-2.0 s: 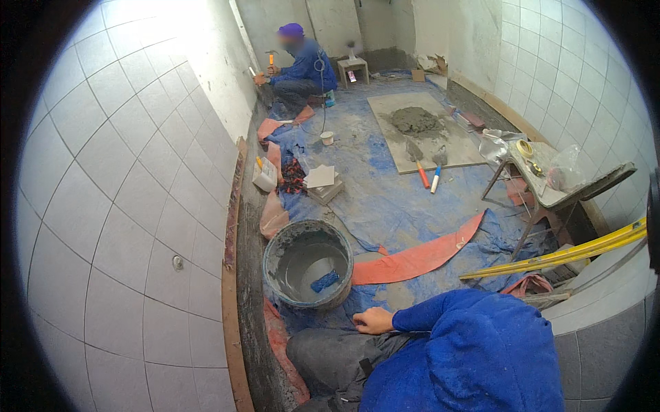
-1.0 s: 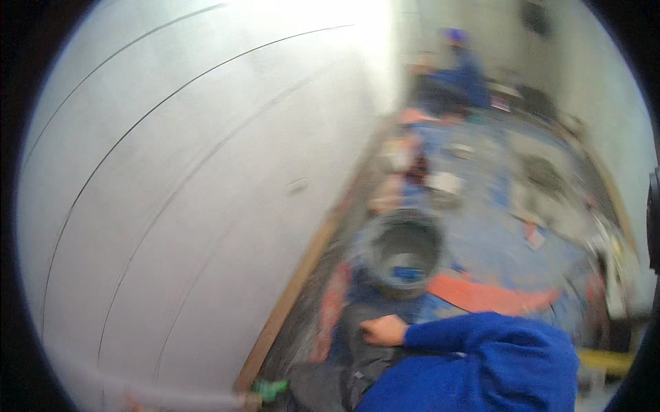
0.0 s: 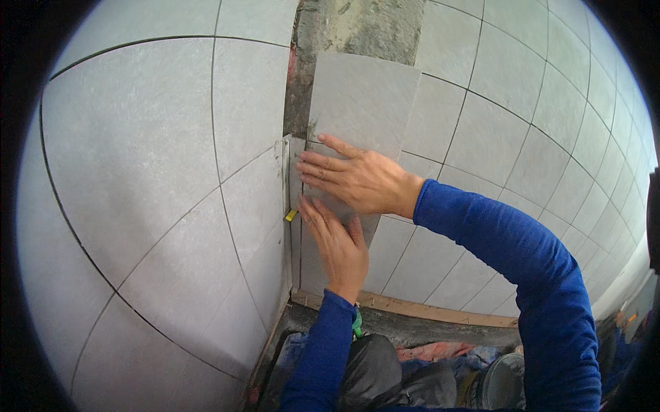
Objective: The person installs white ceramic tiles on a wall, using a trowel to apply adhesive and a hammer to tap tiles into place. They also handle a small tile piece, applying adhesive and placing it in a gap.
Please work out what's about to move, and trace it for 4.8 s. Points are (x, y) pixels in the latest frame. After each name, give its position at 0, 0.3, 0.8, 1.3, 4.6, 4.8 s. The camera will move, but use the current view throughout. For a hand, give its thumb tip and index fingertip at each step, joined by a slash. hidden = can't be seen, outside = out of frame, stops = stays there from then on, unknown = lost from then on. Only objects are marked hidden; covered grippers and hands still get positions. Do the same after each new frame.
left hand: (356, 217)/(315, 197) (358, 202)/(312, 184) (360, 204)/(311, 186) (356, 205)/(310, 186) (359, 289)/(358, 285) (387, 338)/(384, 339)
right hand: (330, 203)/(304, 178) (333, 198)/(307, 174) (327, 198)/(306, 172) (326, 195)/(307, 169) (542, 171)/(557, 156) (541, 169)/(557, 154)

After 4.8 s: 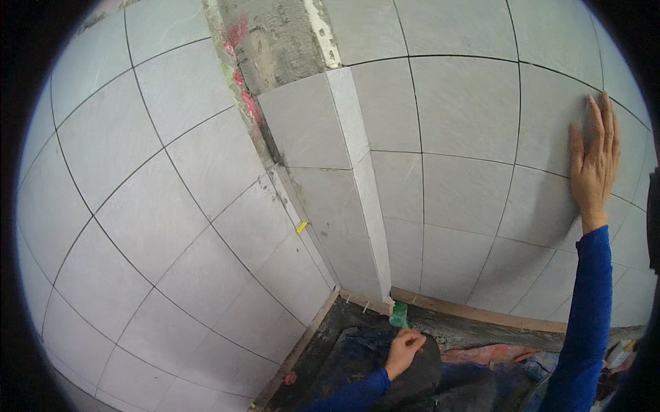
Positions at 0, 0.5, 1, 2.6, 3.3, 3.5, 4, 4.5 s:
grey plastic bucket: (548, 404) (548, 404) outside (535, 390) (546, 407) (547, 405) outside (541, 406)
left hand: (423, 340)/(423, 340) (417, 346)/(415, 342) (556, 235)/(564, 217) (513, 387)/(519, 384) outside/(526, 410) outside outside (530, 380)/(530, 365)
right hand: (573, 127)/(587, 98) (536, 179)/(560, 151) outside (523, 394)/(530, 391) outside outside outside outside

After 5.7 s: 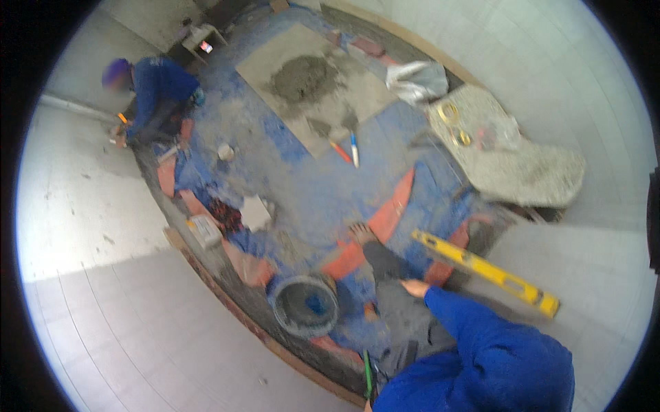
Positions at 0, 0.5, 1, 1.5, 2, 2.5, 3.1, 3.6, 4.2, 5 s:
left hand: (378, 380)/(374, 374) (320, 322)/(316, 317) (275, 217)/(272, 218) (267, 178)/(268, 190) (266, 15)/(264, 19) outside outside outside outside outside
right hand: (397, 280)/(399, 283) (379, 254)/(396, 250) (369, 185)/(383, 188) (337, 101)/(350, 100) (355, 41)/(364, 47) (297, 2)/(302, 6) outside outside outside outside

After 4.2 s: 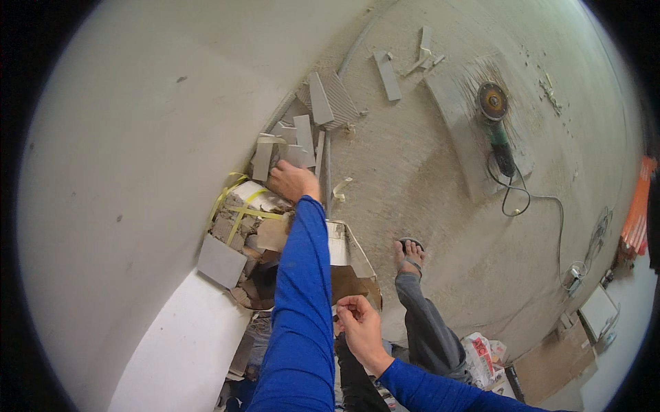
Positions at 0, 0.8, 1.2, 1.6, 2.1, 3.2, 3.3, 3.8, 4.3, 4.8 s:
bunch of cut tile strips: (264, 160) (267, 149) (275, 146) (270, 156) (280, 149) outside outside outside outside outside
left hand: (301, 167)/(284, 166) (274, 160)/(258, 157) (278, 160)/(261, 149) (275, 166)/(257, 159) (284, 164)/(268, 159) (350, 404)/(344, 376) outside/(340, 391) outside outside outside
right hand: (339, 308)/(339, 305) (329, 312)/(328, 311) (329, 311)/(329, 309) (329, 310)/(328, 309) (335, 315)/(333, 314) (323, 409)/(315, 403) outside (351, 358)/(298, 300) outside/(284, 409) (281, 411)/(272, 408)

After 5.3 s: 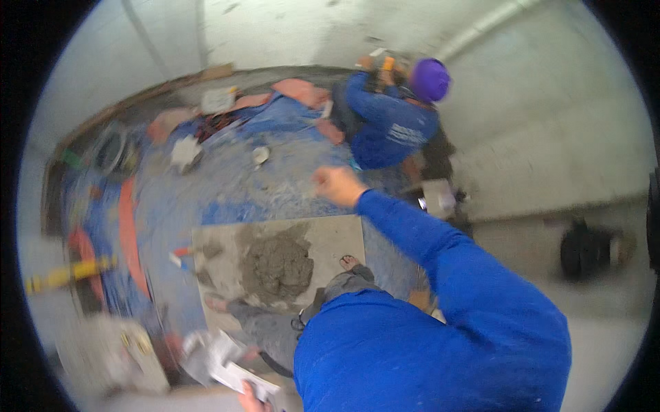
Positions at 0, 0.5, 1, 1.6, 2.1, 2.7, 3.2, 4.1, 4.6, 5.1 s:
bunch of cut tile strips: (245, 380) (146, 350) (81, 268) (49, 207) (38, 181) hidden hidden hidden (82, 153) (100, 164)
left hand: (243, 383)/(245, 377) (154, 353)/(171, 353) (91, 279)/(100, 287) (59, 206)/(64, 216) (53, 171)/(56, 178) unknown
right hand: (320, 192)/(321, 182) (257, 285)/(266, 275) (120, 218)/(131, 210) (84, 213)/(91, 215) (58, 203)/(67, 201) (55, 184)/(61, 190) (49, 189)/(57, 196) (77, 181)/(83, 183) (97, 157)/(104, 155) (99, 159)/(105, 159)

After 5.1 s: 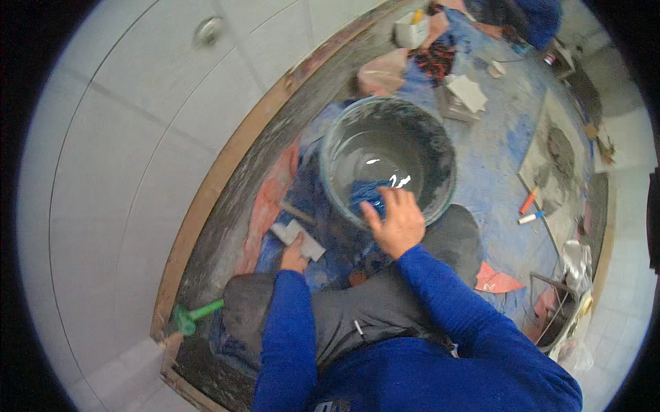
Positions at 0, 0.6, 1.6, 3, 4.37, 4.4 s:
grey plastic bucket: (388, 165) (389, 164) (376, 155) (379, 164) (386, 161) (385, 162)
left hand: (303, 237)/(302, 230) (268, 246)/(270, 251) (325, 157)/(314, 156) (264, 293)/(258, 312) (318, 402)/(306, 401) (290, 406)/(283, 407)
right hand: (366, 207)/(382, 191) (372, 205)/(385, 196) (430, 348)/(458, 342) (343, 236)/(349, 188) (357, 224)/(363, 182) (356, 225)/(362, 183)

